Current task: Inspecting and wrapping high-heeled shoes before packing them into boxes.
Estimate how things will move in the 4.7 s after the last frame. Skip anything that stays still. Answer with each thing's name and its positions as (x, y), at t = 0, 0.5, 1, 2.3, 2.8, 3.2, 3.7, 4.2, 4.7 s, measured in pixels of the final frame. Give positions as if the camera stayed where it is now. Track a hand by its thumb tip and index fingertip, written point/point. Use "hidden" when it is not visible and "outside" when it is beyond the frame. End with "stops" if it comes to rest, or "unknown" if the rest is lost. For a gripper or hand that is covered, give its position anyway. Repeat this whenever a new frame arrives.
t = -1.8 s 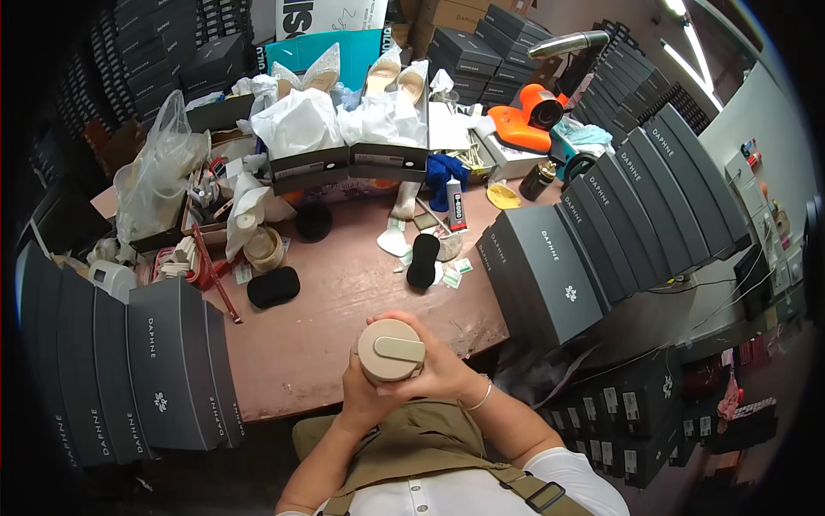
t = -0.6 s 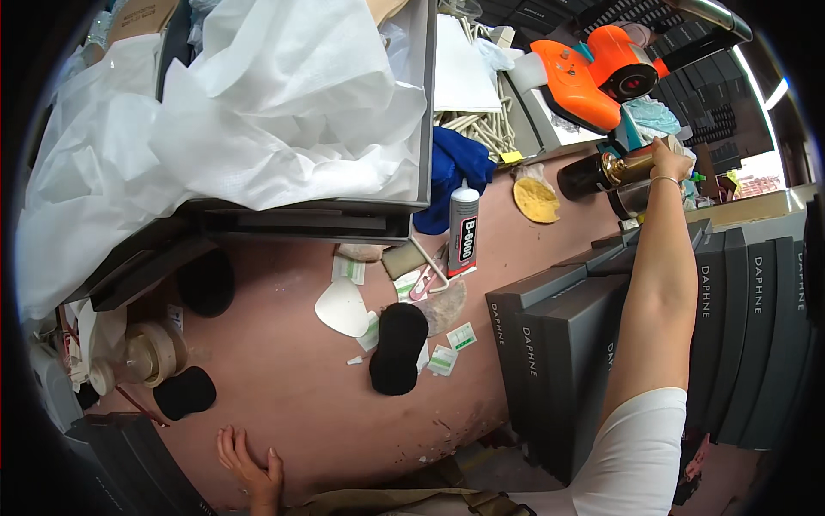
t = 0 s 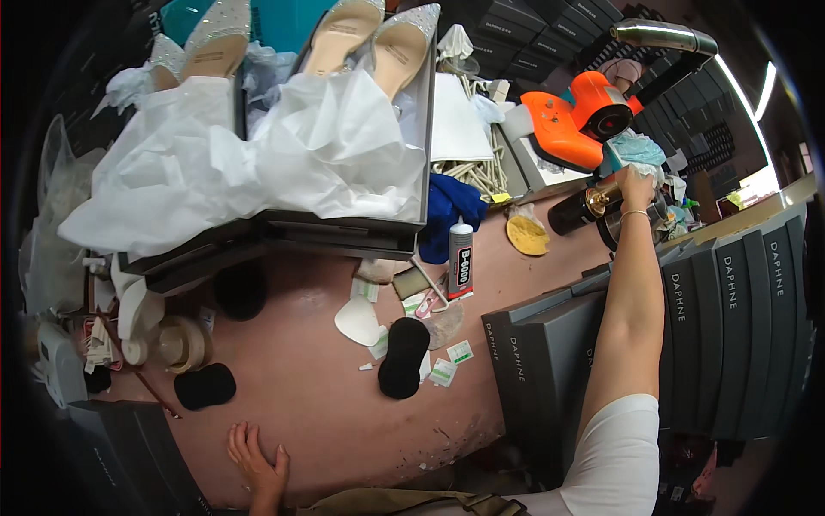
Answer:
gray Daphne shoebox lid: (116, 462) (116, 462) (185, 477) (225, 467) stops
gray shoebox base: (167, 471) (167, 471) (228, 481) (323, 486) outside stops
silver glitter high-heeled shoe: hidden hidden hidden hidden hidden hidden hidden (366, 477) outside
white fabric shoe bag: hidden hidden hidden (293, 497) (293, 497) (288, 475) (289, 435) (366, 495) outside
left hand: (279, 452)/(254, 429) outside outside outside/(286, 499) outside/(311, 503) (339, 464)/(337, 450) (323, 461)/(317, 458) (327, 469)/(318, 452) outside/(320, 508)
right hand: (627, 165)/(646, 173) (253, 502)/(233, 466) outside/(225, 485) (339, 501)/(324, 490) (346, 451)/(340, 427) (346, 508)/(329, 500) (322, 414)/(324, 407) (380, 466)/(358, 440) outside

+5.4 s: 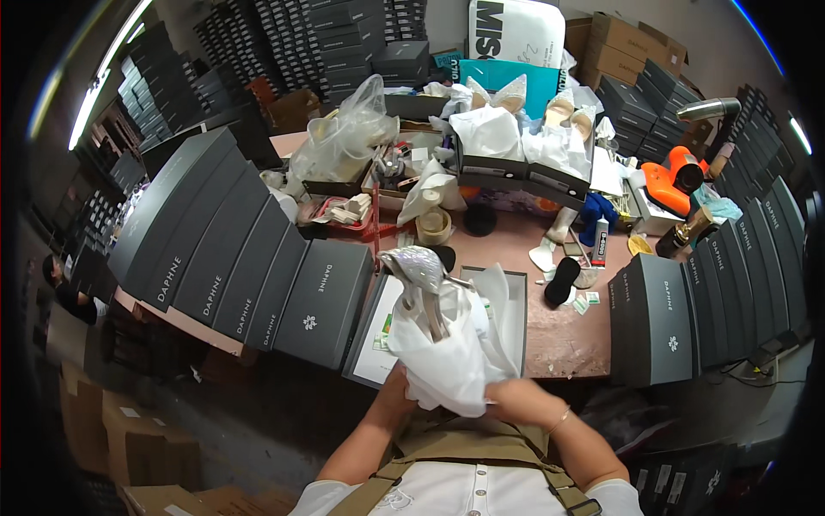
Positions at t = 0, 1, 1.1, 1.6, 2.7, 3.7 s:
silver glitter high-heeled shoe: (425, 303) (445, 358) (451, 370) (453, 378) (497, 384) (528, 400)
white fabric shoe bag: (445, 357) (403, 304) stops
white tissue toe wrap: hidden (424, 317) (445, 321) (469, 338) (649, 429) hidden
left hand: (412, 363)/(430, 340) (411, 339)/(451, 337) (415, 341)/(456, 341) (435, 351)/(445, 348) (506, 377)/(501, 372) (537, 391)/(525, 387)
right hand: (485, 411)/(481, 391) (488, 419)/(480, 370) (482, 402)/(471, 369) (487, 372)/(482, 367) (644, 442)/(647, 439) (604, 428)/(608, 426)

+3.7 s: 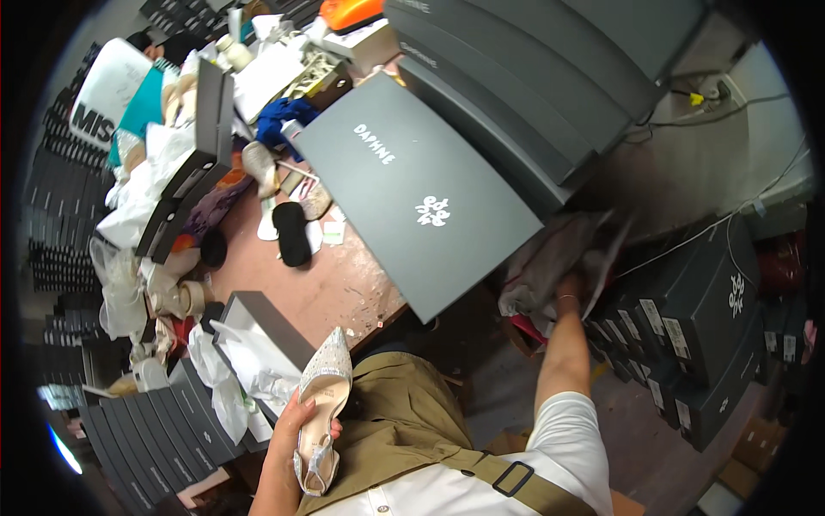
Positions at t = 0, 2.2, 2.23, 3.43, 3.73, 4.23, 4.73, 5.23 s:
silver glitter high-heeled shoe: (322, 406) (247, 426) (247, 424) (267, 449) (270, 452) (267, 449) (261, 448) (255, 447)
left hand: (312, 400)/(324, 385) (216, 445)/(237, 414) (221, 448)/(244, 416) (268, 450)/(278, 431) (272, 450)/(284, 436) (271, 441)/(291, 445) (264, 440)/(285, 438) (262, 440)/(282, 443)
right hand: (556, 272)/(561, 265) (245, 452)/(241, 409) (246, 451)/(241, 410) (264, 440)/(256, 421) (271, 448)/(256, 421) (260, 451)/(246, 408) (250, 446)/(239, 406) (247, 450)/(226, 403)

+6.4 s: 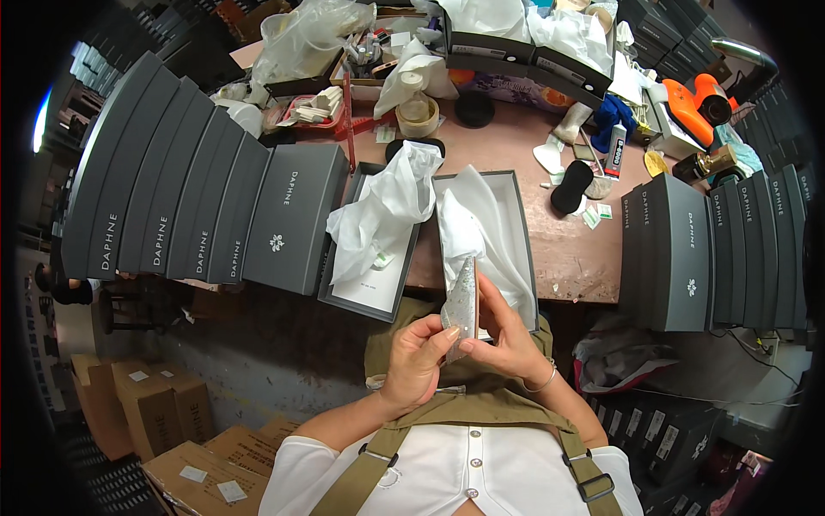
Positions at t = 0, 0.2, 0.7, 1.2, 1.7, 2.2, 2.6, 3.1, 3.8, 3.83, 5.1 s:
silver glitter high-heeled shoe: (458, 322) (455, 320) (459, 328) (462, 335) (477, 336) (471, 335) (470, 331) (470, 329) (470, 326) (471, 325) (472, 320)
left hand: (449, 331)/(458, 323) (448, 328)/(456, 321) (448, 319)/(461, 315) (456, 329)/(465, 323) (478, 334)/(485, 333) (467, 329)/(475, 324) (461, 334)/(467, 323) (463, 340)/(475, 329) (462, 337)/(471, 328) (462, 338)/(471, 328) (473, 338)/(483, 329)
right hand: (461, 345)/(475, 267) (460, 342)/(471, 266) (474, 330)/(477, 277) (485, 326)/(482, 316) (501, 343)/(501, 334) (511, 320)/(510, 312) (540, 358)/(538, 351) (484, 339)/(482, 325) (484, 340)/(485, 327) (484, 340)/(484, 326) (497, 344)/(497, 334)

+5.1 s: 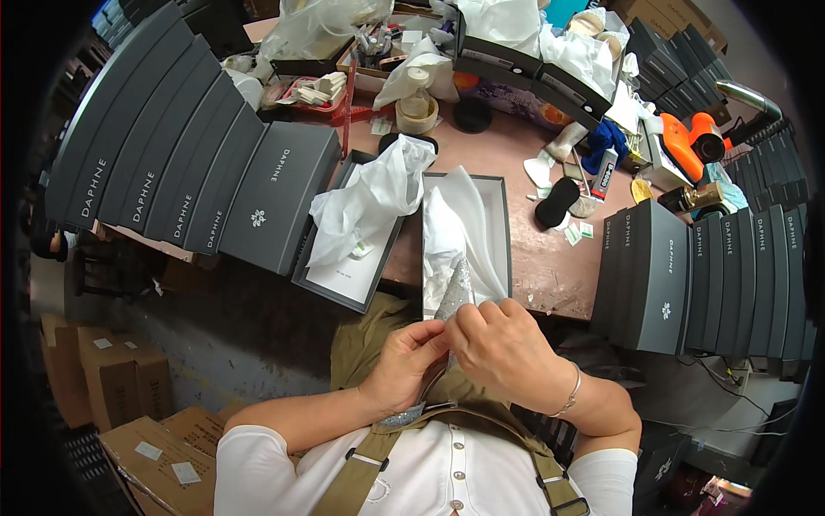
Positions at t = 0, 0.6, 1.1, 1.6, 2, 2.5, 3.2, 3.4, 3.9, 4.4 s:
silver glitter high-heeled shoe: (450, 316) (442, 328) (448, 329) (451, 328) (453, 328) (446, 325) (449, 291) (449, 287) (451, 311) (449, 305)
B-6000 glue tube: (603, 174) (603, 174) (603, 174) (603, 174) (603, 174) (603, 174) (606, 174) (613, 181) (491, 305) (479, 331)
left hand: (448, 335)/(459, 328) (435, 330)/(446, 319) (437, 328)/(448, 325) (447, 323)/(454, 322) (447, 324)/(454, 321) (439, 322)/(454, 316) (401, 273)/(428, 286) (403, 269)/(435, 280) (453, 311)/(456, 280) (459, 334)/(459, 302)
right hand: (472, 343)/(473, 332) (496, 335)/(498, 329) (465, 298)/(461, 252) (467, 304)/(475, 255) (467, 305)/(476, 255) (459, 301)/(464, 255) (597, 172)/(621, 171) (600, 181)/(618, 177) (485, 327)/(496, 278) (477, 348)/(485, 309)

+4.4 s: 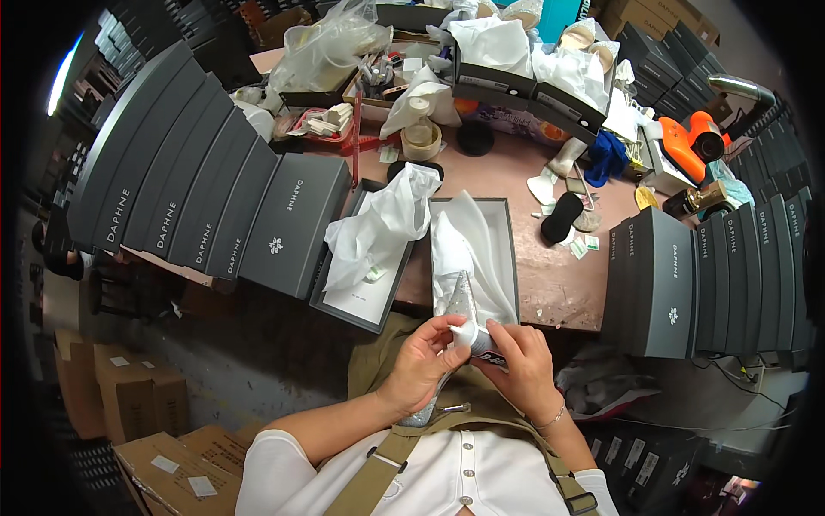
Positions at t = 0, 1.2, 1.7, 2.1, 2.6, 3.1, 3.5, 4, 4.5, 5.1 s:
silver glitter high-heeled shoe: (455, 322) (460, 336) (469, 336) stops
B-6000 glue tube: (485, 346) (543, 335) (555, 343) (550, 342) stops
left hand: (464, 349)/(464, 319) (451, 350)/(449, 321) (460, 349)/(473, 332) (462, 353)/(475, 335) stops
right hand: (484, 362)/(489, 324) (573, 335)/(541, 317) (542, 362)/(554, 324) (535, 360)/(548, 323) stops

